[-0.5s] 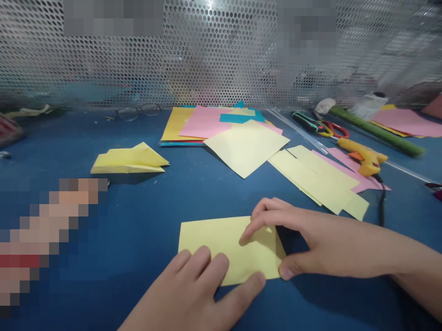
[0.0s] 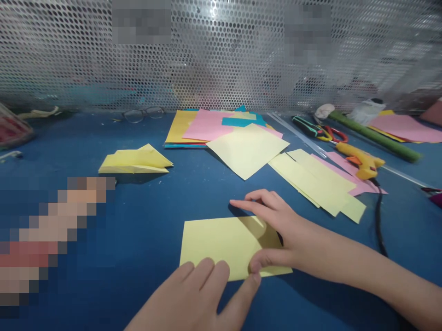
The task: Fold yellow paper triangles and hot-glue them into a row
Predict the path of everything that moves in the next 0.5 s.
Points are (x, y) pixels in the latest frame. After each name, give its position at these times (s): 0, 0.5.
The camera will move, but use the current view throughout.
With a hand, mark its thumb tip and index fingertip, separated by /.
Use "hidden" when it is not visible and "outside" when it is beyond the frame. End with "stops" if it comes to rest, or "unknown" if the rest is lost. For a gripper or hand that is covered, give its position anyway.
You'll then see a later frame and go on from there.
right hand: (245, 264)/(230, 206) (247, 273)/(241, 234)

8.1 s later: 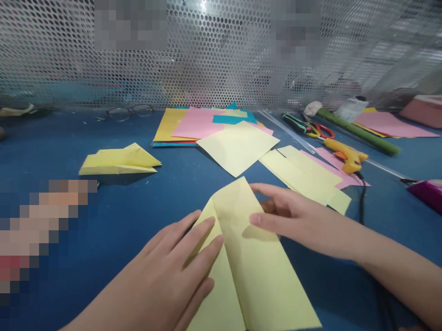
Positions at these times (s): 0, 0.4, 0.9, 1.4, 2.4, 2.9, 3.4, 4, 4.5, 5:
pale yellow creased paper sheet: (238, 260) (233, 266) (231, 264) (230, 262) (230, 270) (229, 270) (230, 271) (227, 272) (218, 270) (221, 271)
left hand: (210, 272)/(223, 242) (205, 276)/(216, 252) (177, 264)/(220, 238) (206, 265)/(222, 237) (206, 271)/(226, 238) (207, 274)/(225, 239) (211, 273)/(231, 233) (229, 312)/(228, 222) unknown
right hand: (247, 218)/(232, 203) (248, 209)/(243, 211) (249, 208)/(247, 216) (247, 215)/(222, 211) (238, 225)/(215, 222) (237, 226)/(214, 217) (256, 232)/(234, 231) (253, 234)/(233, 230) (225, 256)/(221, 208) (239, 231)/(217, 230)

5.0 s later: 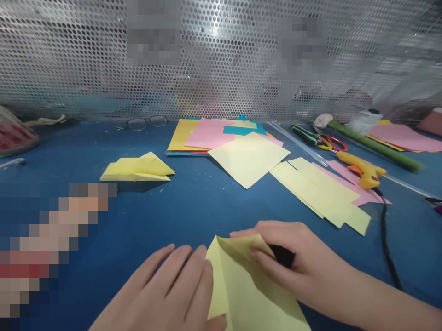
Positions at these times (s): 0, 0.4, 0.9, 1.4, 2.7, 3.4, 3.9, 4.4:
pale yellow creased paper sheet: (238, 290) (240, 283) (241, 286) (243, 292) (242, 295) (243, 300) (244, 297) (236, 292)
left hand: (217, 303)/(212, 267) (217, 277)/(224, 266) (211, 280)/(225, 265) (218, 274)/(225, 262) (221, 279)/(232, 253) (223, 289)/(234, 257) (223, 307)/(235, 263) (216, 289)/(232, 263)
right hand: (255, 247)/(231, 244) (255, 239)/(236, 239) (252, 260)/(230, 253) (250, 262)/(229, 255) unknown

